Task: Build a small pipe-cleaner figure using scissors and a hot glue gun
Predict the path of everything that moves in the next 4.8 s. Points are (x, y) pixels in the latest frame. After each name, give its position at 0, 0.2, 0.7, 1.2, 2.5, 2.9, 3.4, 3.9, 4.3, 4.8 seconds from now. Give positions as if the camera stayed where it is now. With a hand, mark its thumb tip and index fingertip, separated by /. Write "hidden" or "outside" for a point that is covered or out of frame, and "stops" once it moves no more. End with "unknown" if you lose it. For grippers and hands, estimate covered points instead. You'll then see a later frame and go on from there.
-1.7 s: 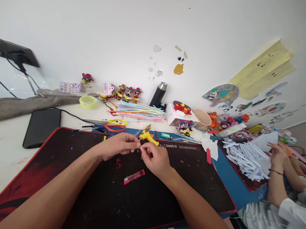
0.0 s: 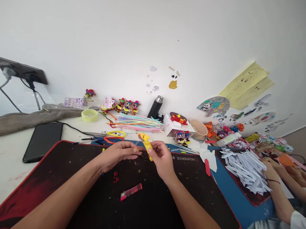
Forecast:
yellow hot glue gun: (147, 144) (142, 144) (143, 144) (145, 143) (149, 141) (152, 137) (153, 140) stops
tiny yellow pipe-cleaner ring: (137, 148) (137, 148) (138, 148) (138, 149) (138, 147) (131, 137) (127, 133) (127, 133) (129, 135) (130, 136)
left hand: (140, 149)/(137, 151) (138, 147)/(136, 147) (139, 146)/(136, 149) (140, 147)/(137, 150) (139, 144)/(136, 148) (134, 137)/(131, 141) (128, 131)/(125, 134) (129, 132)/(125, 136) (131, 134)/(127, 138) (132, 137)/(128, 139)
right hand: (148, 148)/(150, 146) (143, 149)/(144, 146) (144, 148)/(142, 144) (146, 145)/(142, 145) (148, 142)/(143, 147) (148, 139)/(143, 142) (149, 143)/(146, 152) (149, 143)/(145, 152) (147, 145)/(144, 154) (147, 145)/(146, 156)

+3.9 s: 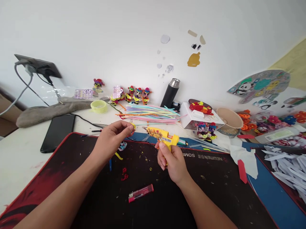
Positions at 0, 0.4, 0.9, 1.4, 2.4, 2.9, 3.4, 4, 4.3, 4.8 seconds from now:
left hand: (135, 126)/(133, 129) (138, 128)/(135, 132) (139, 131)/(136, 133) stops
right hand: (160, 141)/(156, 149) (158, 142)/(155, 152) (157, 143)/(157, 155) (157, 144)/(156, 155) (156, 144)/(156, 155) (156, 144)/(157, 155) (156, 145)/(159, 158) stops

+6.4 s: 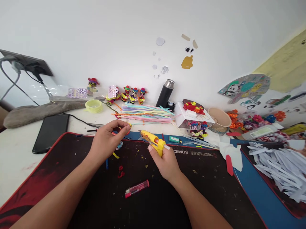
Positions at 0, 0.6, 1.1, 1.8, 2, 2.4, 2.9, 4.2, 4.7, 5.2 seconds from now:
yellow hot glue gun: (155, 141) (157, 153) (147, 160) stops
tiny yellow pipe-cleaner ring: (131, 126) (133, 130) (136, 133) (143, 142) (142, 142) (142, 141) (143, 142) (140, 155) (126, 165) (126, 166)
left hand: (129, 127)/(128, 129) (131, 130)/(132, 132) (133, 133)/(135, 135) (139, 141)/(141, 142) (139, 142)/(142, 143) (139, 143)/(141, 145) (140, 143)/(142, 143) (119, 156)/(120, 155) (115, 167)/(118, 171) (117, 168)/(118, 172)
right hand: (149, 147)/(153, 154) (161, 159)/(158, 151) (156, 155)/(156, 155) (141, 142)/(144, 144) (140, 143)/(143, 144) (141, 142)/(143, 145) (141, 141)/(144, 144) (139, 156)/(142, 158) (128, 168)/(129, 170) (128, 168)/(129, 170)

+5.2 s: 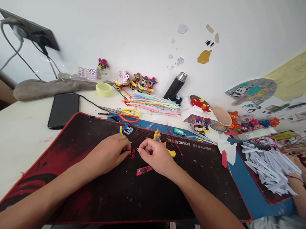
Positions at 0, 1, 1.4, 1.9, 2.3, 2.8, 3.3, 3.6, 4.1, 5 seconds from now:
left hand: (127, 150)/(128, 154) (130, 148)/(128, 150) (132, 148)/(131, 150) (132, 149)/(131, 151) (133, 149)/(132, 151) (134, 150)/(132, 152) (133, 151)/(132, 152) (136, 150)/(135, 150) (136, 149)/(134, 154) (136, 149)/(132, 154)

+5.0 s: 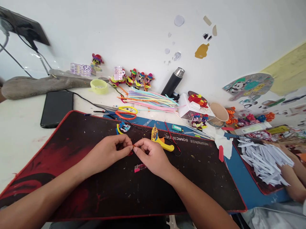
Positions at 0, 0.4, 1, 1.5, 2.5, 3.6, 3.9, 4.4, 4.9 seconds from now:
tiny yellow pipe-cleaner ring: (133, 147) (133, 148) (134, 148) (135, 148) (135, 146) hidden hidden (136, 147) (138, 135)
small red pipe-cleaner ring: (133, 147) (133, 148) (133, 148) (135, 148) (135, 146) (134, 148) (134, 148) (136, 147) (138, 135)
left hand: (134, 146)/(129, 152) (134, 147)/(129, 153) (135, 148)/(130, 153) (137, 148)/(131, 154) (135, 145)/(129, 153) (135, 148)/(130, 155) (135, 148)/(130, 155) (136, 146)/(129, 153) (137, 135)/(133, 139)
right hand: (134, 149)/(134, 149) (134, 148)/(134, 151) (134, 150)/(135, 152) (136, 148)/(136, 152) (138, 147)/(138, 146) (135, 150)/(135, 150) (135, 150)/(135, 150) (153, 144)/(152, 149) (165, 151)/(162, 157)

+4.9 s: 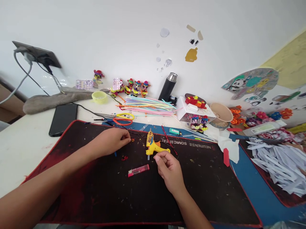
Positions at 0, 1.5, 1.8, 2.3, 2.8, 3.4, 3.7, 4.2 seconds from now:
small red pipe-cleaner ring: (126, 158) (126, 158) (126, 158) (126, 158) (134, 156) (144, 166) stops
left hand: (131, 139)/(128, 143) (129, 133)/(125, 136) (124, 145)/(120, 149) (124, 158)/(125, 159) (135, 155)/(131, 158) (141, 163)/(141, 168) (141, 165)/(143, 170) (141, 162)/(143, 166)
right hand: (157, 155)/(156, 161) (156, 161)/(154, 166) (170, 154)/(172, 169) (155, 161)/(156, 168) (152, 162)/(153, 168) (145, 161)/(141, 164) (144, 163)/(141, 166) (144, 161)/(145, 164)

